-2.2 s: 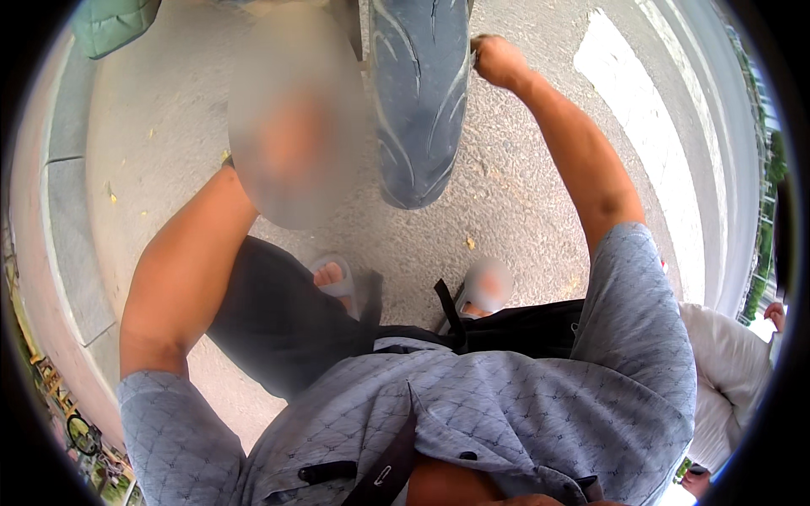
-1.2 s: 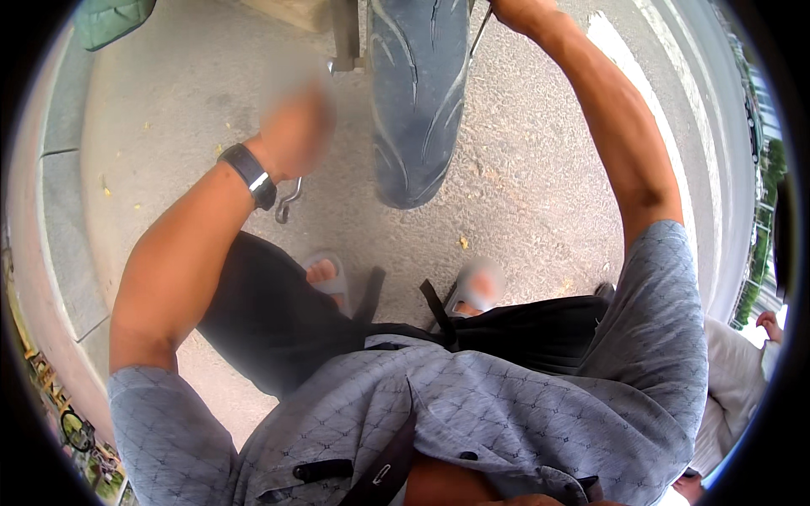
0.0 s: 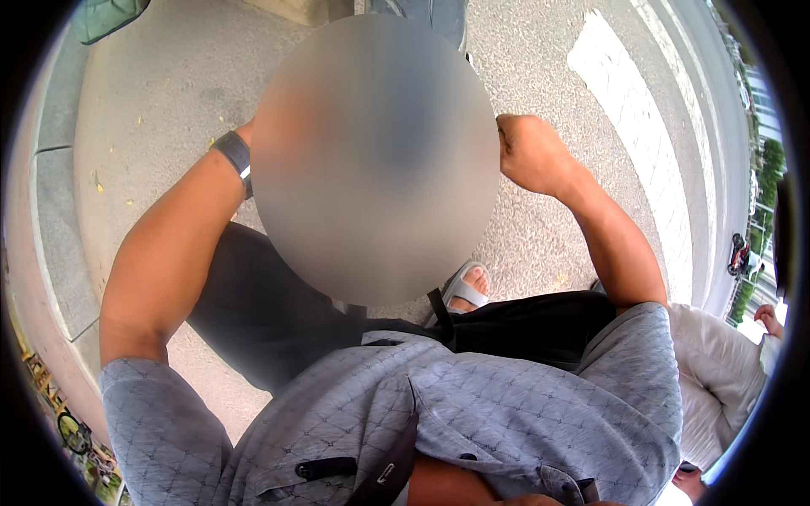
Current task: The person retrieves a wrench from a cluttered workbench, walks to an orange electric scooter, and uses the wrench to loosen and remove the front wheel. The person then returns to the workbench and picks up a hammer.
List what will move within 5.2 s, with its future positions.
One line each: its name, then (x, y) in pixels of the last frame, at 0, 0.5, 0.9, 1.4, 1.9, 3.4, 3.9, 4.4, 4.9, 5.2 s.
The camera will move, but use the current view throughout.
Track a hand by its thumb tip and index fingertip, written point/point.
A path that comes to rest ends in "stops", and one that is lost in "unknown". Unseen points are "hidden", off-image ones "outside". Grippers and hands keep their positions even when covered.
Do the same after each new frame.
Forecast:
open-end wrench: (487, 29) (498, 17) (482, 104) (502, 69) (492, 85) (498, 73) (489, 86) (491, 79) (490, 86) (490, 88)
right hand: (493, 134)/(503, 139) outside (477, 124)/(474, 116) (479, 59)/(471, 78) (459, 58)/(455, 66) (462, 56)/(458, 57) (459, 59)/(454, 59) (460, 53)/(456, 58) (458, 54)/(453, 62) (463, 66)/(456, 68)

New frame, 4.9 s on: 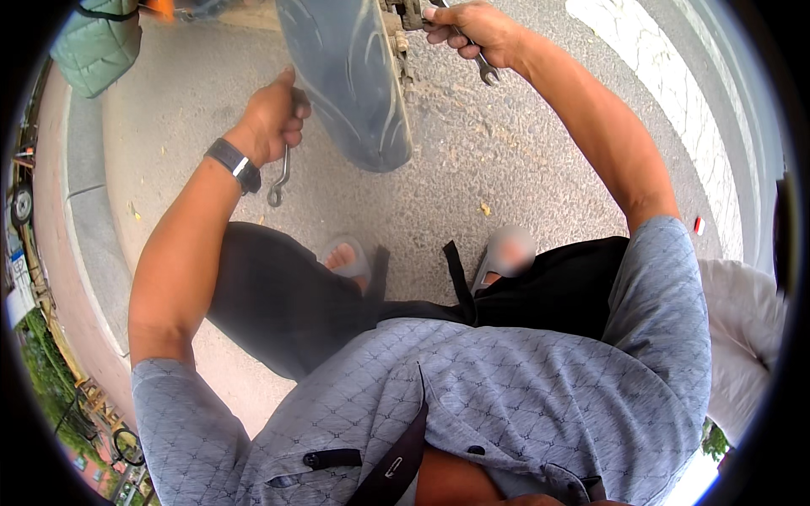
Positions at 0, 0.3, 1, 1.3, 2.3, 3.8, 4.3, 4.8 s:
open-end wrench: (467, 40) (470, 43) (468, 166) hidden hidden (460, 165) stops
offset ring wrench: (287, 142) (288, 142) (301, 118) (271, 105) (503, 193) (487, 57) (453, 66) (449, 64)
scooter front wheel: (348, 73) (348, 73) (348, 73) (348, 73) (348, 73) (357, 54) stops
left hand: (289, 71)/(305, 98) (290, 71)/(307, 99) (291, 60)/(305, 79) (251, 50)/(284, 64) (486, 206)/(484, 193) (403, 22)/outside (403, 21)/outside (398, 16)/outside
right hand: (429, 18)/(429, 29) (440, 30)/(436, 34) (467, 166)/(465, 154) (440, 183)/(435, 169) (528, 225)/(495, 183) (481, 70)/(460, 73) (463, 79)/(444, 83) (463, 73)/(448, 76)

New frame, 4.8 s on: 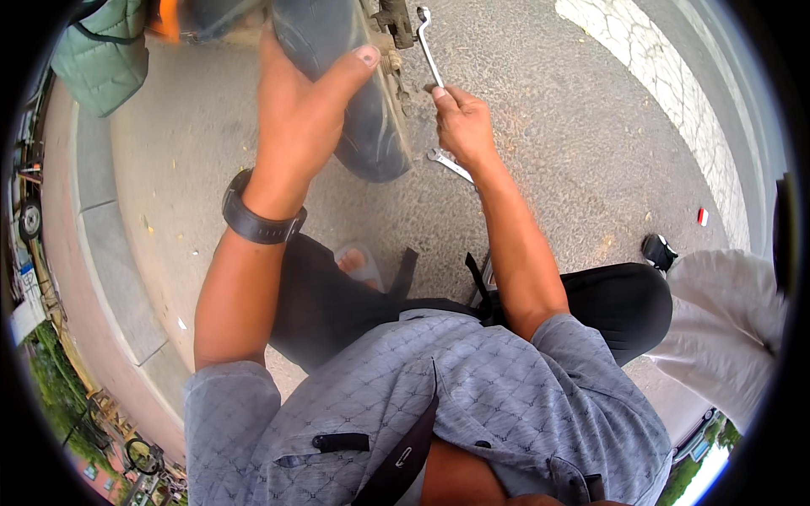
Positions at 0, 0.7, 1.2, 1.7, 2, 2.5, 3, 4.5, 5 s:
offset ring wrench: (437, 76) (467, 68) (437, 78) (439, 80) (464, 96) (451, 172) stops
scooter front wheel: (347, 78) (343, 79) (344, 79) (349, 81) (346, 89) (346, 89) (350, 80) (377, 81) (355, 50)
left hand: (375, 45)/(326, 11) (373, 43)/(329, 7) (371, 41)/(326, 5) (378, 43)/(330, 6) (288, 22)/(291, 14) (301, 76)/(296, 58) (322, 75)/(316, 62) (327, 77)/(317, 75) (294, 131)/(275, 123)
right hand: (451, 83)/(438, 87) (456, 88)/(450, 86) (446, 88)/(444, 82) (450, 84)/(449, 80) (457, 106)/(451, 113) (459, 85)/(461, 90) (330, 109)/(388, 27) (373, 107)/(420, 25) (359, 112)/(408, 21)

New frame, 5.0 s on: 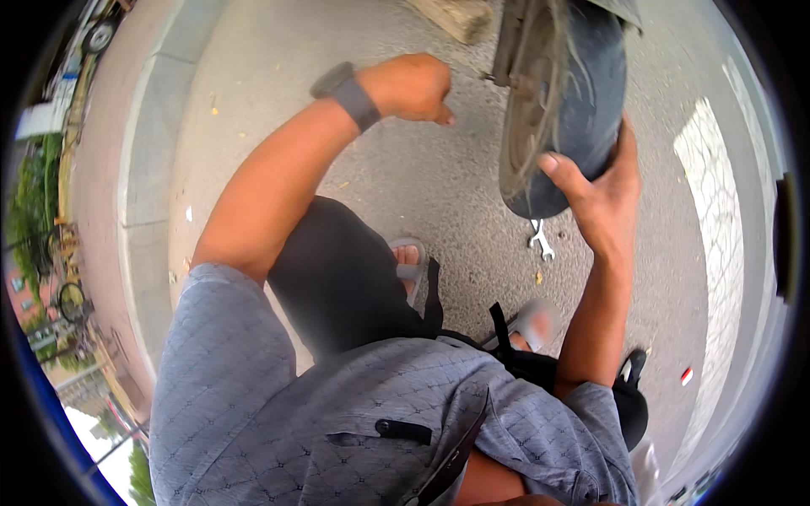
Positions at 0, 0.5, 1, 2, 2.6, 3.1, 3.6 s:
left hand: (450, 120)/(433, 100) (406, 203)/(403, 205) (270, 364)/(257, 336) (123, 359)/(123, 354) (38, 194)/(45, 195) (39, 174)/(40, 175) (54, 129)/(56, 129)
right hand: (549, 157)/(609, 111) (576, 176)/(606, 132) (631, 312)/(654, 261) (90, 70)/(106, 55) unknown

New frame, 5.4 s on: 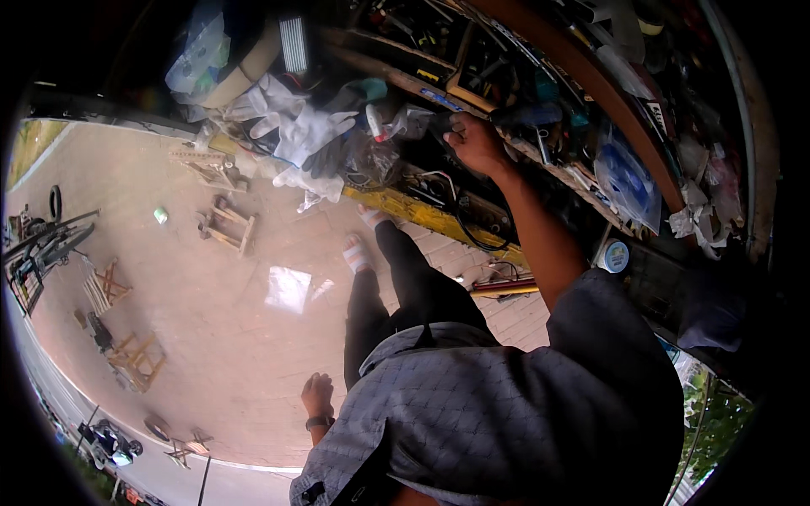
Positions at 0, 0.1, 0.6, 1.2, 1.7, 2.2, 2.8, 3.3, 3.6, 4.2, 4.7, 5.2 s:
left hand: (322, 377)/(322, 374) (339, 385)/(338, 383) (352, 356)/(356, 353) (353, 348)/(356, 347) (358, 344)/(362, 342) (356, 343)/(361, 341) (343, 326)/(348, 327) (315, 318)/(320, 319) (310, 315)/(313, 316) (305, 311)/(309, 311) (307, 309)/(311, 310) (307, 304)/(312, 305)
right hand: (446, 134)/(452, 117) (443, 111)/(448, 96) (404, 33)/(412, 12) (372, 20)/(370, 7) (338, 19)/(339, 15) outside (364, 13)/(364, 3) (334, 30)/(332, 22) (335, 31)/(335, 24) (320, 31)/(317, 26) (358, 21)/(358, 11) (344, 15)/(343, 7)

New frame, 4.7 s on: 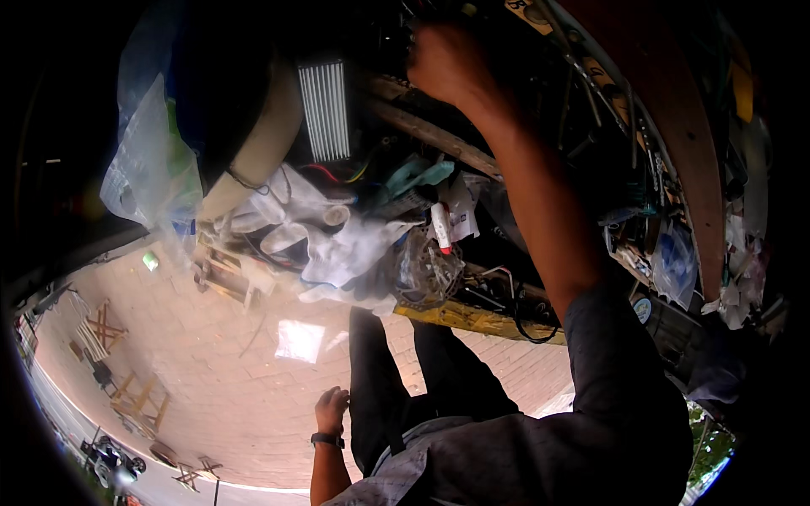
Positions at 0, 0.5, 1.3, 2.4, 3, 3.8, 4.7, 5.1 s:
right hand: (415, 59)/(412, 41) (391, 46)/(386, 30) (437, 27)/(412, 20) (420, 23)/(404, 11) (490, 78)/(484, 53) (517, 141)/(534, 108) (568, 224)/(589, 201) (566, 228)/(576, 211)

